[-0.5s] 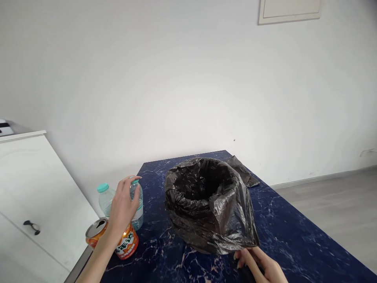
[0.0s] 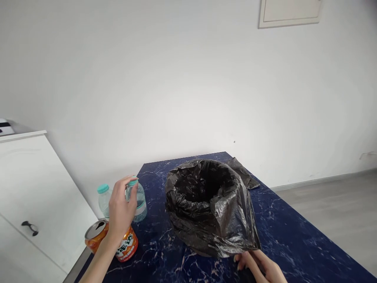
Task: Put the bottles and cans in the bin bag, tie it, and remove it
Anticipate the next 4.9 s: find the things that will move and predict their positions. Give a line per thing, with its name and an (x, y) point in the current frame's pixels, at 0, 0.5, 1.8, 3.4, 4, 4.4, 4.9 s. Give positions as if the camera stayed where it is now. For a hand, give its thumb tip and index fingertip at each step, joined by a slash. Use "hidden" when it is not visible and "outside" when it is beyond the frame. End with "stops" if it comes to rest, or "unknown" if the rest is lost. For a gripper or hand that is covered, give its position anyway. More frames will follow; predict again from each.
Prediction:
clear water bottle with teal cap: (137, 202) (147, 150) (199, 180) (207, 186) stops
clear water bottle with teal cap: (106, 202) (106, 202) (106, 202) (106, 202) (106, 202) (106, 202) (121, 206)
left hand: (138, 184)/(137, 179) (143, 147)/(115, 133) (215, 156)/(210, 147) (179, 160)/(182, 159) (161, 174)/(172, 169) (126, 180)/(116, 172) (119, 187)/(114, 178)

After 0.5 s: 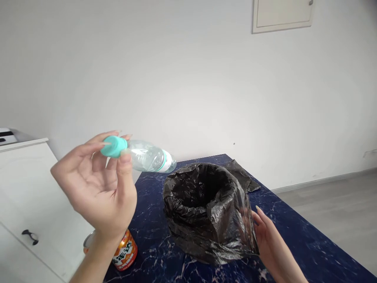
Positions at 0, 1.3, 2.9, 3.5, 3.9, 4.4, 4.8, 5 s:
clear water bottle with teal cap: (144, 156) (198, 184) (207, 190) stops
clear water bottle with teal cap: (113, 211) (113, 211) (113, 211) (113, 211) (113, 211) (119, 213) (124, 208) (125, 207)
left hand: (137, 155)/(108, 145) (210, 161)/(206, 152) (176, 165)/(180, 164) (159, 180)/(170, 174) (125, 186)/(115, 179) (118, 193)/(114, 184) (124, 193)/(125, 184) (125, 191)/(125, 183)
right hand: (255, 207)/(237, 209) (241, 185)/(237, 183) (237, 188)/(233, 184) (238, 189)/(233, 188) (237, 190)/(231, 187) unknown

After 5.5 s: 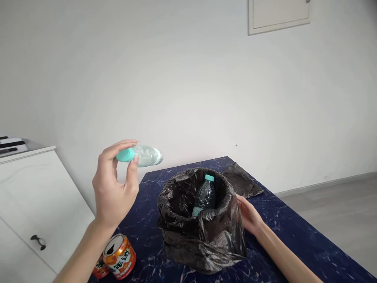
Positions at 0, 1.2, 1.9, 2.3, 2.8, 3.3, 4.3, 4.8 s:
clear water bottle with teal cap: (142, 156) (199, 176) (187, 181) (186, 188) (192, 198) stops
left hand: (140, 160)/(133, 146) (196, 148)/(199, 130) (192, 157)/(195, 139) (194, 165)/(198, 151) (199, 176)/(200, 161) (192, 180)/(190, 169) (101, 221)/(95, 212) (104, 238)/(94, 234)
right hand: (234, 197)/(228, 194) (231, 196)/(227, 197) (229, 197)/(228, 198) (229, 197)/(226, 198) (229, 197)/(226, 198) (229, 198)/(225, 197) (227, 201)/(225, 199) (227, 202)/(224, 201)

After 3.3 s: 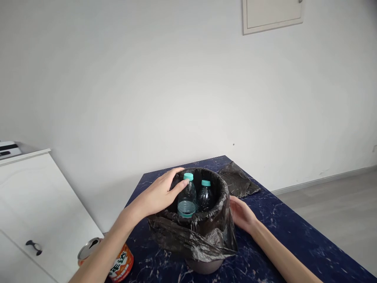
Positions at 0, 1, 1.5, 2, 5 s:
orange soda can: (90, 253) (90, 253) (90, 253) (89, 261) hidden
left hand: (187, 181)/(186, 170) (95, 226)/(89, 216) (100, 242)/(90, 239) (99, 248)/(94, 243) unknown

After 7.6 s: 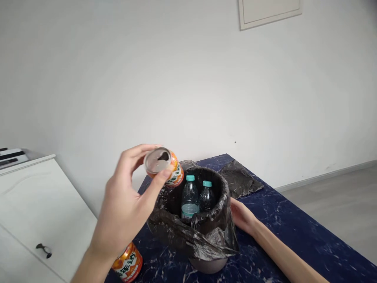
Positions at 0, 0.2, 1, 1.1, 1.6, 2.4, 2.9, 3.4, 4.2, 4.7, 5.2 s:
orange soda can: (166, 167) (184, 179) (189, 207) stops
orange soda can: (128, 263) (128, 263) (128, 263) (128, 263) (128, 263) (112, 195) (191, 173) (205, 186) (209, 196) (204, 198) (204, 198)
left hand: (169, 168)/(156, 149) (196, 174)/(184, 155) (187, 185)/(183, 180) (180, 182)/(178, 179) (137, 230)/(130, 219) (117, 203)/(84, 183) (194, 176)/(186, 152) (212, 184)/(204, 163) (211, 193)/(204, 173) (169, 177)/(174, 177) (137, 185)/(154, 178)

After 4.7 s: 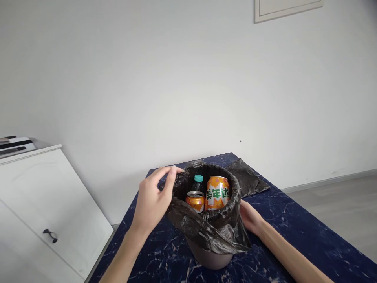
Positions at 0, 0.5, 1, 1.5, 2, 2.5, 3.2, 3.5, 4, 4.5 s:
black bin liner bag: (207, 220) (207, 220) (207, 220) (207, 220) (218, 216) (205, 187) (215, 195) (219, 192) (215, 193) (210, 179)
left hand: (179, 170)/(183, 171) (146, 175)/(163, 170) (130, 189)/(155, 182) (148, 192)/(155, 182) (171, 179)/(167, 170) (139, 162)/(135, 156) (138, 182)/(137, 180) (143, 164)/(145, 164) (174, 174)/(158, 184) (147, 154)/(146, 160)

